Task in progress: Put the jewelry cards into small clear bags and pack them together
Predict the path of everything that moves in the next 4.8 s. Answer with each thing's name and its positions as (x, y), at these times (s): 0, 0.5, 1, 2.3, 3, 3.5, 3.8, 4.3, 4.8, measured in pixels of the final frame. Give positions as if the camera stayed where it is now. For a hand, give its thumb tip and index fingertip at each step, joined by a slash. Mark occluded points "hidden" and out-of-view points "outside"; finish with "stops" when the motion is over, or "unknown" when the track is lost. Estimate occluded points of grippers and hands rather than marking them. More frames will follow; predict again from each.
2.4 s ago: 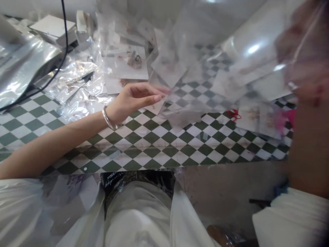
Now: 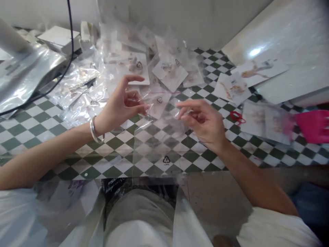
clear plastic bag with recycling mark: (159, 137) (160, 141) (153, 142) (148, 137) (141, 138) (141, 132) (140, 129) (138, 125) (138, 123)
white card with gold jewelry: (231, 89) (231, 89) (231, 89) (175, 70) (157, 112) (149, 107) (144, 105) (142, 100) (138, 98)
left hand: (149, 108)/(145, 83) (152, 106)/(155, 109) (145, 113)/(153, 106) (144, 115)/(159, 96) (147, 116)/(159, 95) (147, 111)/(154, 87) (142, 102)/(147, 77) (140, 102)/(145, 74) (137, 99)/(140, 67)
right hand: (179, 115)/(176, 102) (170, 117)/(165, 120) (194, 108)/(182, 96) (209, 57)/(208, 45) (160, 99)/(161, 100) (151, 92)/(155, 92) (165, 57)/(167, 60) (162, 90)/(154, 97) (223, 80)/(220, 105)

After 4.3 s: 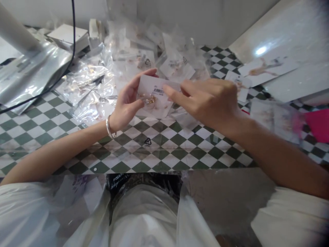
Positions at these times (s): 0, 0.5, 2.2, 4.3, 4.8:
clear plastic bag with recycling mark: (149, 122) (149, 120) (174, 117) (165, 104) (163, 108)
white card with gold jewelry: (157, 96) (156, 94) (173, 136) (167, 121) (163, 123)
left hand: (151, 99)/(157, 71) (148, 96)/(153, 64) (158, 87)/(165, 34) (153, 57)/(159, 52) (153, 93)/(155, 82)
right hand: (174, 87)/(164, 95) (240, 77)/(233, 103) (202, 76)/(202, 83) (267, 56)/(269, 68) (182, 74)/(177, 83)

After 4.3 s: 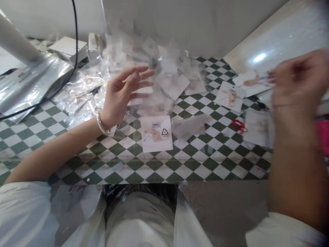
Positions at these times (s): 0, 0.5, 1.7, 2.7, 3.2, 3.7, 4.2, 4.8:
clear plastic bag with recycling mark: (155, 117) (156, 118) (172, 165) (154, 149) (155, 147) (153, 148) (153, 145) (156, 134)
white card with gold jewelry: (157, 134) (156, 133) (174, 194) (151, 151) (153, 148) (152, 148) (153, 147) (156, 134)
left hand: (142, 74)/(148, 69) (145, 104)/(148, 93) (146, 123)/(160, 80) (130, 145)/(150, 152) (124, 150)/(147, 161) (123, 158)/(138, 149) (134, 125)/(138, 122) (146, 148)/(158, 129)
right hand: (254, 71)/(257, 82) (175, 85)/(171, 93) (195, 127)/(203, 126) (186, 151)/(176, 151) (179, 159)/(168, 159) unknown

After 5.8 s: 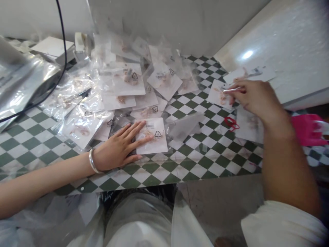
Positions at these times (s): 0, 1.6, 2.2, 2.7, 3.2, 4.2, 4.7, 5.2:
clear plastic bag with recycling mark: hidden (172, 121) (149, 127) (146, 131) (185, 220) (150, 152) (148, 155) (155, 170)
left hand: (142, 156)/(154, 136) (142, 86)/(166, 108) (149, 100)/(140, 107) (142, 102)/(140, 97) (139, 176)/(178, 191) (150, 125)/(143, 98) (153, 122)/(145, 125) (153, 131)/(149, 127)
right hand: (227, 94)/(224, 90) (190, 136)/(185, 120) (174, 141)/(188, 151) (159, 146)/(157, 140) unknown

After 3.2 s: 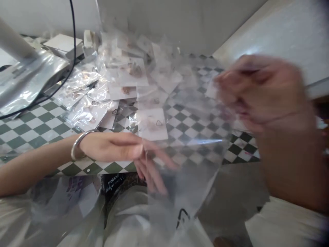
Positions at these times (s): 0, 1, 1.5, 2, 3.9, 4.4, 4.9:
clear plastic bag with recycling mark: (185, 168) (153, 138) (151, 138) (158, 148) (163, 136) (161, 136) (161, 132)
long white card with gold necklace: (243, 73) (243, 73) (243, 73) (243, 73) (243, 73) (245, 67) (212, 46)
left hand: (148, 134)/(179, 156) (153, 113)/(147, 89) (156, 108)/(149, 112) (157, 115)/(153, 112) (151, 113)/(162, 106) (150, 114)/(162, 106) (151, 115)/(163, 100)

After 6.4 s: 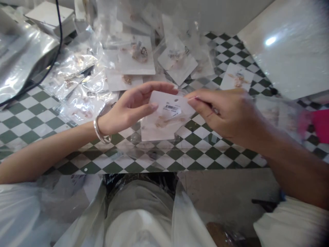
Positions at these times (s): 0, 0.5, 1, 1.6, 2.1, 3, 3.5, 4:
clear plastic bag with recycling mark: (159, 130) (187, 106) (186, 117) (159, 112) (155, 105) (153, 113) (153, 103) (154, 105)
long white card with gold necklace: (167, 113) (166, 140) (161, 140) (154, 132) (152, 131) (150, 136) (151, 126) (151, 127)
right hand: (188, 101)/(181, 107) (239, 66)/(230, 79) (225, 69)/(209, 61) outside/(182, 60) (154, 30)/(153, 30) outside (240, 64)/(252, 66) (176, 85)/(172, 94)

